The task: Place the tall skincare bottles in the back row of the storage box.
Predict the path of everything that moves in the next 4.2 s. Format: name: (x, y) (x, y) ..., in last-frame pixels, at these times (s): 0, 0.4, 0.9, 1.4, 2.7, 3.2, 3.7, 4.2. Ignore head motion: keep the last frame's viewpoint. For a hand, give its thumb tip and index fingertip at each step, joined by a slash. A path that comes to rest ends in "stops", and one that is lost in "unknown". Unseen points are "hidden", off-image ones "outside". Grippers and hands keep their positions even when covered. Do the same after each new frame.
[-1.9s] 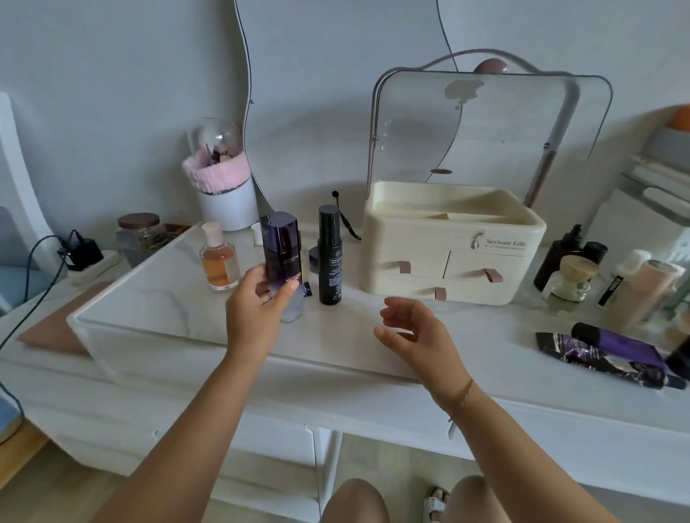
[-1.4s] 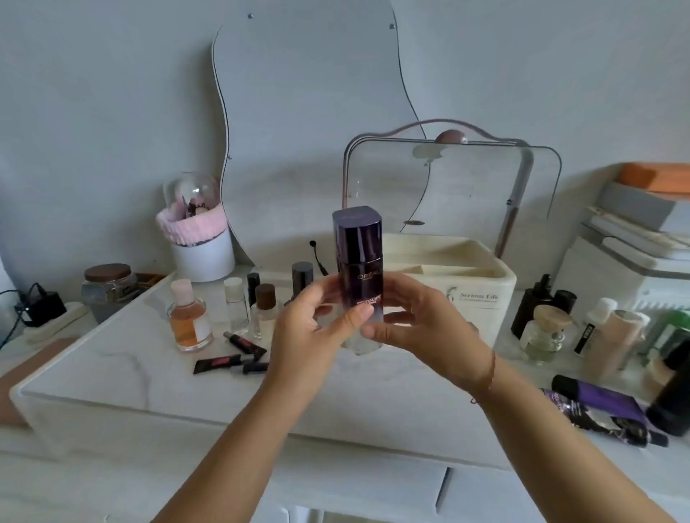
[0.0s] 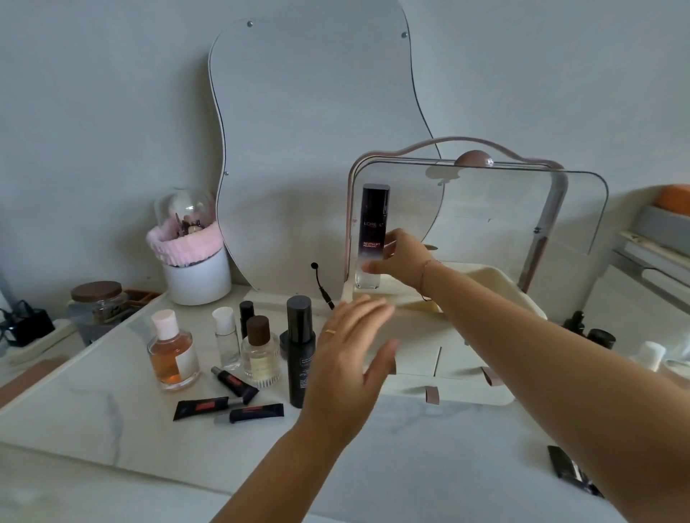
slim black spray bottle with white print: (301, 352) (300, 352) (363, 332) (422, 233) (397, 239) stops
slim foundation bottle with black and gold cap: hidden hidden hidden hidden outside outside (453, 239) (425, 248)
left hand: (395, 333)/(391, 299) (309, 338)/(289, 317) (372, 321)/(368, 298) (385, 315)/(392, 303) (451, 340)/(445, 315) (454, 338)/(449, 311) (415, 317)/(424, 306) (415, 317)/(421, 303)
right hand: (362, 268)/(380, 245) (385, 322)/(398, 304) (353, 369)/(357, 332) (408, 264)/(413, 243) outside outside (443, 257)/(458, 259) (417, 257)/(427, 248)

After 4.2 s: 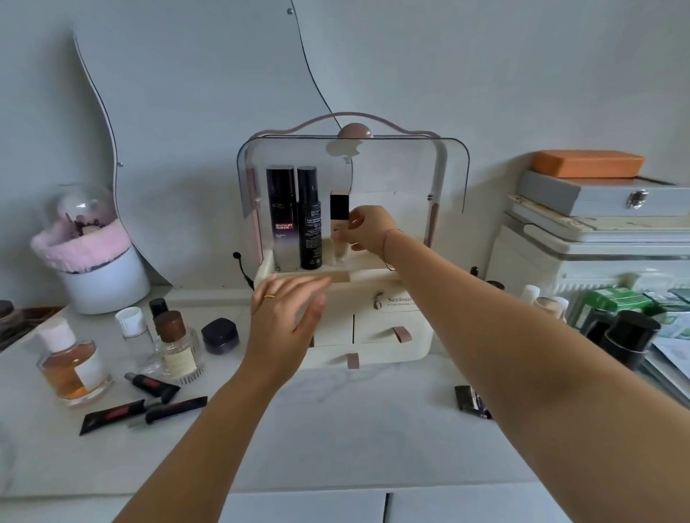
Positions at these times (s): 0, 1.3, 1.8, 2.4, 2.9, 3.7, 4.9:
slim foundation bottle with black and gold cap: (340, 224) (355, 224) stops
matte black cylindrical bottle: (625, 343) hidden (620, 367) (357, 207) (338, 228) (332, 225) (332, 225)
left hand: (320, 288)/(330, 275) (323, 291)/(329, 276) (324, 292)/(330, 280) (323, 297)/(335, 280) (322, 294)/(330, 275) (328, 275)/(328, 255) (361, 265)/(345, 240)
right hand: (332, 233)/(342, 225) (578, 318)/(605, 309) (595, 370)/(619, 368) (344, 221)/(354, 212) (330, 259)/(347, 259) (335, 246)/(356, 222) (349, 219)/(357, 214)

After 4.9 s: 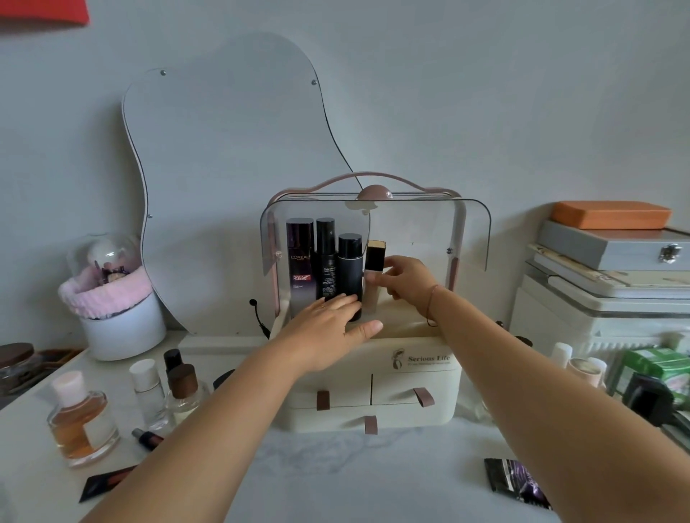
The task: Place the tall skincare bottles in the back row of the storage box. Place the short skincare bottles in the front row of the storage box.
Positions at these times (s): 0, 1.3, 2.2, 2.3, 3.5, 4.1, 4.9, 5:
beige cylindrical bottle: (583, 372) (583, 372) (573, 394) (580, 391) (390, 275) stops
square foundation bottle with black cap: (647, 403) (647, 403) (647, 403) (647, 403) (647, 403) (640, 414) (408, 285) (405, 287)
left hand: (380, 322)/(362, 292) (333, 392)/(317, 337) (362, 379)/(345, 334) (361, 379)/(346, 334) (355, 371)/(344, 331) (358, 372)/(345, 334) stops
right hand: (366, 270)/(375, 263) (438, 383)/(448, 356) (559, 394)/(572, 396) (568, 392)/(582, 393) (447, 303)/(457, 284) (623, 418)/(644, 422) (414, 294)/(416, 297) (412, 294)/(414, 298)

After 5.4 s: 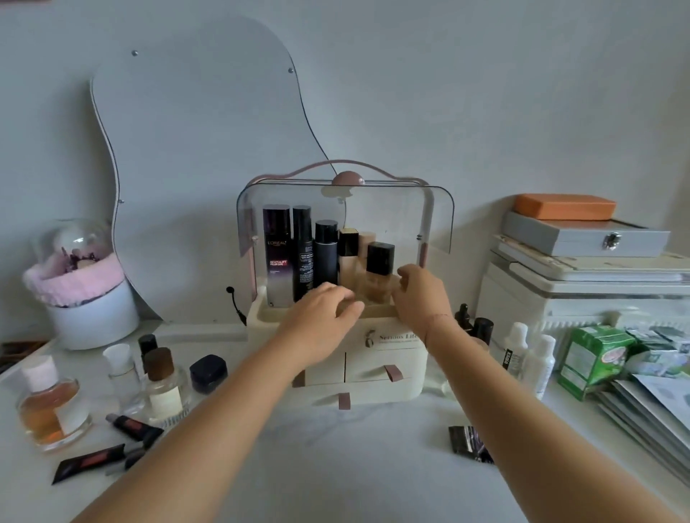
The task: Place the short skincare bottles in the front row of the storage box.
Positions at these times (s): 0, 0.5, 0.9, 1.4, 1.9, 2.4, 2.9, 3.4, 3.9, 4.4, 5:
square foundation bottle with black cap: (377, 272) (381, 269) (391, 266) (389, 263) (388, 261) (382, 262) stops
amber bottle with pink cap: (53, 408) (53, 408) (53, 408) (53, 408) (53, 408) (53, 408) (53, 408) (56, 398) (60, 378) (301, 277) (308, 268)
left hand: (361, 299)/(355, 290) (384, 297)/(394, 293) (393, 290)/(391, 279) (388, 283)/(384, 288) (383, 271)/(376, 292) (354, 312)/(340, 299) (213, 387)/(199, 358) (82, 403)/(43, 381) (81, 383)/(50, 362) (318, 294)/(293, 260) (277, 339)/(270, 304)
right hand: (405, 284)/(395, 275) (399, 286)/(380, 275) (393, 283)/(382, 270) (384, 284)/(382, 271) (372, 284)/(368, 284) (388, 289)/(379, 292) (352, 363)/(357, 319) (341, 366)/(358, 321) (345, 368)/(357, 321) (281, 322)/(294, 276) (287, 291)/(309, 274)

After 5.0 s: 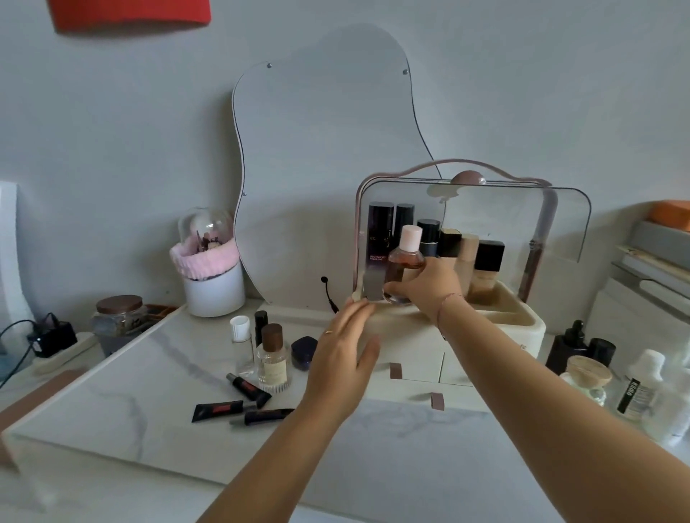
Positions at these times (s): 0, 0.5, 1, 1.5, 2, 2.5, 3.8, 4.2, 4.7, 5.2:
clear bottle with brown cap: (274, 358) (274, 358) (272, 353) (385, 305) (442, 267) (435, 282) stops
round glass bottle with wooden cap: (584, 381) (584, 381) (584, 381) (584, 381) (584, 381) (584, 381) (471, 273) (467, 283) stops
small white bottle: (671, 413) (671, 413) (671, 413) (671, 413) (671, 413) (671, 413) (671, 413) (671, 413) (670, 403) (581, 304)
left hand: (378, 331)/(372, 298) (376, 333)/(369, 297) (294, 359)/(260, 342) (415, 326)/(388, 288) (395, 315)/(398, 314) (398, 322)/(398, 310) (402, 331)/(395, 312) (403, 331)/(394, 313) stops
right hand: (383, 287)/(405, 272) (377, 291)/(401, 286) (414, 327)/(432, 288) (375, 352)/(382, 289) (424, 284)/(441, 259) (433, 288)/(450, 268) (454, 278)/(467, 265) (455, 292)/(466, 286) (650, 382)/(689, 384) (565, 305)/(580, 288)

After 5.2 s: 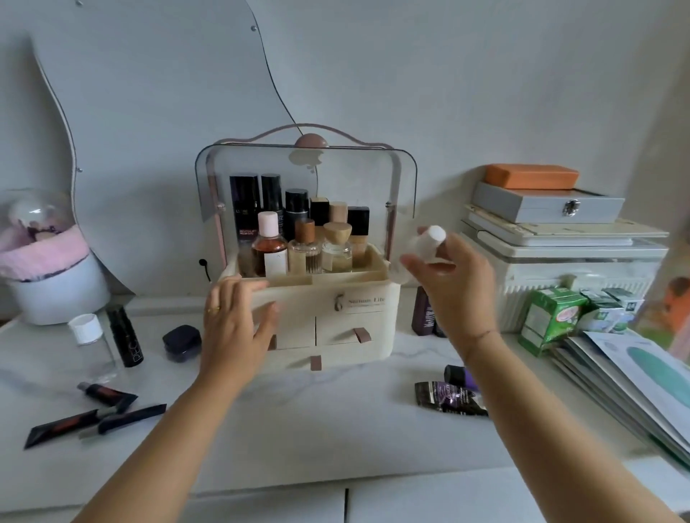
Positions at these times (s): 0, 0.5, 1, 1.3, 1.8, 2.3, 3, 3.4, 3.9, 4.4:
small white bottle: (417, 253) (362, 233) (358, 238) (358, 239) (358, 238) (358, 238) (358, 242) (358, 242) (358, 242) hidden
small white bottle with black label: (474, 312) (474, 312) (474, 312) (474, 312) (474, 312) (474, 312) (477, 315) (470, 318) (476, 296) (359, 239)
left hand: (278, 303)/(264, 288) (272, 303)/(264, 287) (271, 281)/(268, 266) (279, 255)/(256, 253) (278, 251)/(251, 245) (268, 251)/(238, 239) (302, 309)/(289, 278) stops
right hand: (403, 255)/(415, 239) (364, 225)/(367, 230) (361, 254)/(358, 240) (365, 263)/(353, 269) (359, 265)/(343, 254) (354, 267)/(333, 259) (471, 304)/(488, 300) (478, 314)/(494, 300) (455, 291)/(471, 299) (346, 248)/(366, 239)

